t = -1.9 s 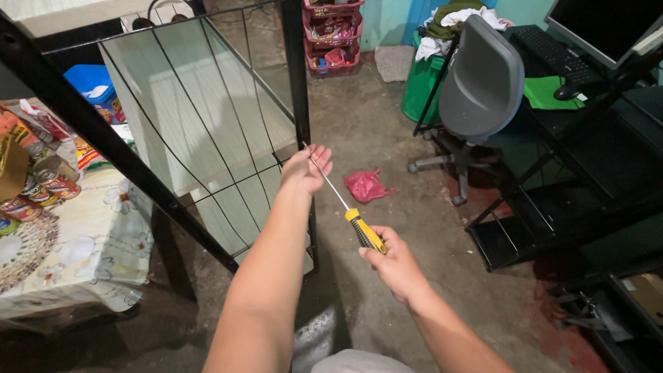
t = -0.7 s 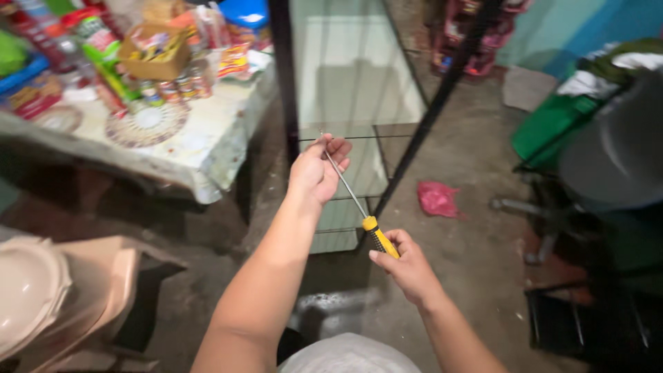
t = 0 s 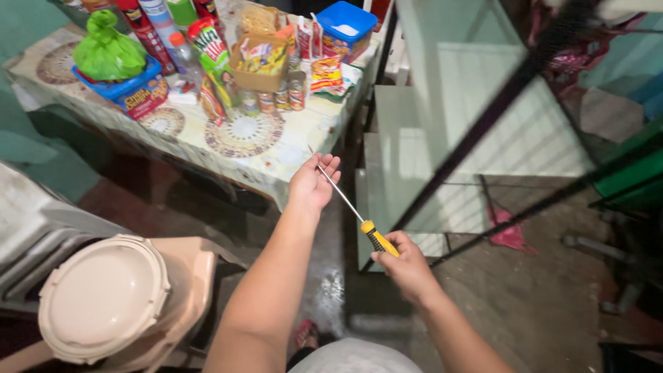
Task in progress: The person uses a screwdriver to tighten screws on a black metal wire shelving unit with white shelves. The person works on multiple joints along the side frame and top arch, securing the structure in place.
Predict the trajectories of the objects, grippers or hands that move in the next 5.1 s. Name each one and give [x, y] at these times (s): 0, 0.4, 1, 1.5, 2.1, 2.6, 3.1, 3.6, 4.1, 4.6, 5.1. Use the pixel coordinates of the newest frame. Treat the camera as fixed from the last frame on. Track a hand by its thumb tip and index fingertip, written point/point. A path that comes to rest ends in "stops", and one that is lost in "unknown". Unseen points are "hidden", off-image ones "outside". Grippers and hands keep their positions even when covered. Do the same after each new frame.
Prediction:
yellow and black screwdriver: [367, 226] [344, 209] [332, 171] [321, 147] [317, 139] [315, 139] [327, 139] [367, 149] [402, 164] [438, 183] [445, 167]
black metal shelving unit with white shelves: [482, 135] [482, 135] [482, 135] [482, 135] [482, 135] [482, 135] [482, 135] [482, 135] [482, 135] [452, 139] [449, 123]
small metal screw: [311, 150] [296, 149] [303, 145] [298, 137] [302, 132] hidden hidden hidden hidden hidden hidden
left hand: [315, 157]/[321, 156] [300, 156]/[305, 155] [300, 151]/[302, 150] [303, 142]/[302, 140] [304, 136]/[302, 134] [300, 138]/[302, 139] [306, 139]/[305, 138] [347, 136]/[349, 135] [400, 146]/[405, 152] [424, 214]/[429, 202] [421, 214]/[437, 209]
right hand: [373, 255]/[380, 244] [348, 233]/[354, 227] [337, 189]/[342, 188] [323, 162]/[330, 161] [317, 152]/[325, 152] [314, 152]/[323, 153] [324, 151]/[333, 152] [356, 165]/[368, 166] [388, 184]/[410, 177] [421, 198]/[444, 195] [433, 174]/[453, 181]

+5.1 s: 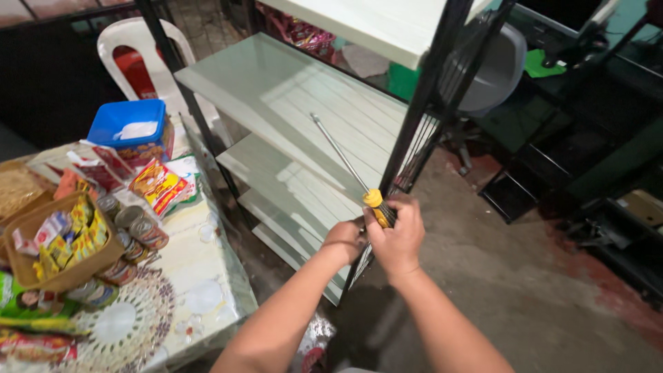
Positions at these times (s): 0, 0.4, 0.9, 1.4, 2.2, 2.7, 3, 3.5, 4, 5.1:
yellow and black screwdriver: [372, 197] [380, 189] [424, 183] [452, 156] [498, 109] [504, 94] [512, 103] [524, 114] [524, 101] [496, 122]
black metal shelving unit with white shelves: [316, 150] [318, 153] [333, 139] [349, 124] [358, 121] [359, 113] [355, 111] [357, 122] [354, 125] [354, 134]
left hand: [366, 235]/[371, 219] [369, 235]/[372, 223] [400, 224]/[403, 216] [430, 202]/[423, 197] [295, 140]/[288, 137] [257, 116]/[237, 117] [235, 86]/[206, 90] [227, 81]/[221, 84] [224, 106]/[215, 112] [231, 149]/[222, 148]
right hand: [367, 209]/[390, 203] [376, 203]/[399, 182] [414, 190]/[439, 176] [445, 164]/[465, 149] [484, 124]/[504, 111] [490, 113]/[509, 98] [494, 119]/[516, 107] [503, 129]/[527, 115] [507, 118]/[530, 104] [475, 128]/[490, 123]

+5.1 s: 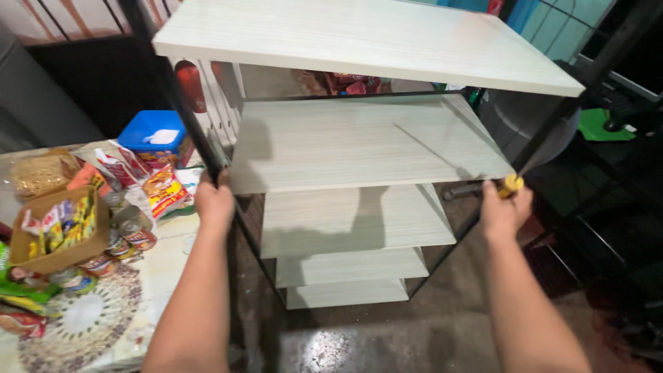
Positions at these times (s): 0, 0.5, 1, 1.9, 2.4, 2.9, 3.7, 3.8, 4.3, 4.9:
yellow and black screwdriver: [513, 182] [430, 202] [417, 186] [471, 179] [480, 183] [449, 249] [410, 314] [411, 316] [413, 315] [426, 303]
black metal shelving unit with white shelves: [357, 171] [361, 173] [358, 179] [377, 200] [382, 213] [382, 213] [369, 208] [367, 210] [368, 204] [353, 211]
left hand: [224, 172]/[218, 170] [236, 173]/[241, 171] [241, 186]/[250, 184] [333, 276]/[328, 271] [364, 289]/[356, 282] [299, 249]/[291, 241] [300, 182]/[296, 174] [302, 181]/[298, 174] [293, 188]/[288, 180] [271, 219]/[262, 214]
right hand: [488, 185]/[506, 182] [402, 198]/[419, 193] [387, 186]/[399, 182] [440, 192]/[448, 188] [451, 195]/[455, 192] [416, 258]/[434, 242] [385, 302]/[394, 298] [386, 302]/[395, 298] [387, 302]/[396, 299] [401, 295]/[408, 292]

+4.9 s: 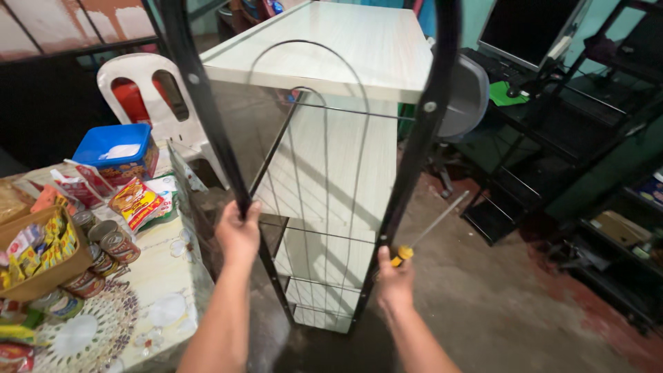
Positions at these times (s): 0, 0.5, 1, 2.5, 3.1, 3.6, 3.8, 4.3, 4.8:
yellow and black screwdriver: [405, 252] [441, 229] [450, 219] [480, 212] [543, 184] [558, 183] [562, 182] [557, 176] [560, 164]
black metal shelving unit with white shelves: [331, 181] [355, 178] [366, 181] [367, 183] [367, 183] [371, 184] [373, 184] [375, 184] [369, 182]
left hand: [257, 203]/[247, 201] [302, 212]/[288, 212] [318, 212]/[303, 213] [411, 172]/[410, 166] [463, 96]/[457, 91] [473, 74]/[480, 77] [473, 73]/[480, 75] [471, 67]/[485, 69] [477, 67]/[491, 71]
right hand: [383, 249]/[389, 248] [420, 227]/[423, 228] [430, 218]/[433, 221] [474, 243]/[492, 223] [538, 220]/[563, 203] [555, 219]/[578, 199] [558, 219]/[579, 198] [566, 209]/[566, 193] [583, 199]/[570, 181]

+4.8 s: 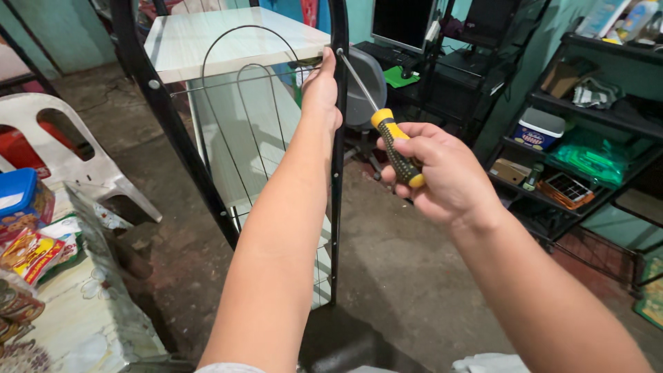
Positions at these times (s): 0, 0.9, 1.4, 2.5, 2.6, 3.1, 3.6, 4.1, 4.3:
yellow and black screwdriver: [381, 117] [385, 97] [381, 100] [385, 105] [384, 107] [382, 105] [382, 97] stops
black metal shelving unit with white shelves: [249, 171] [243, 167] [242, 169] [241, 166] stops
left hand: [327, 50]/[343, 51] [319, 47]/[336, 49] [320, 46]/[338, 49] [314, 32]/[321, 35] [314, 32]/[323, 37] [309, 32]/[316, 34] [317, 30]/[324, 36] stops
right hand: [401, 141]/[395, 130] [396, 116]/[392, 112] [393, 131]/[403, 121] [400, 147]/[407, 133] [397, 145]/[407, 134] [386, 139]/[413, 120] [397, 147]/[402, 107] [393, 126]/[396, 102] [399, 134]/[398, 98]

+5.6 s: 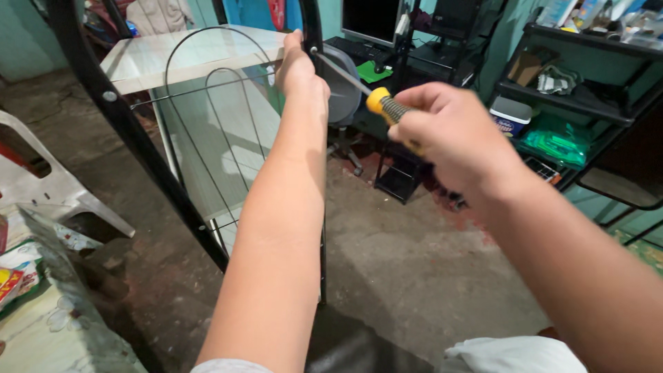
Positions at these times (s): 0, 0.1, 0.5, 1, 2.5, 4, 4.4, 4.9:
yellow and black screwdriver: [377, 99] [374, 103] [371, 94] [378, 83] [384, 80] [380, 91] [387, 74] [389, 78]
right hand: [392, 126]/[387, 104] [389, 138]/[381, 111] [384, 123]/[384, 100] [396, 115]/[410, 68] [400, 115]/[418, 66] [408, 132]/[404, 119] [410, 97]/[422, 73] [409, 113]/[439, 86]

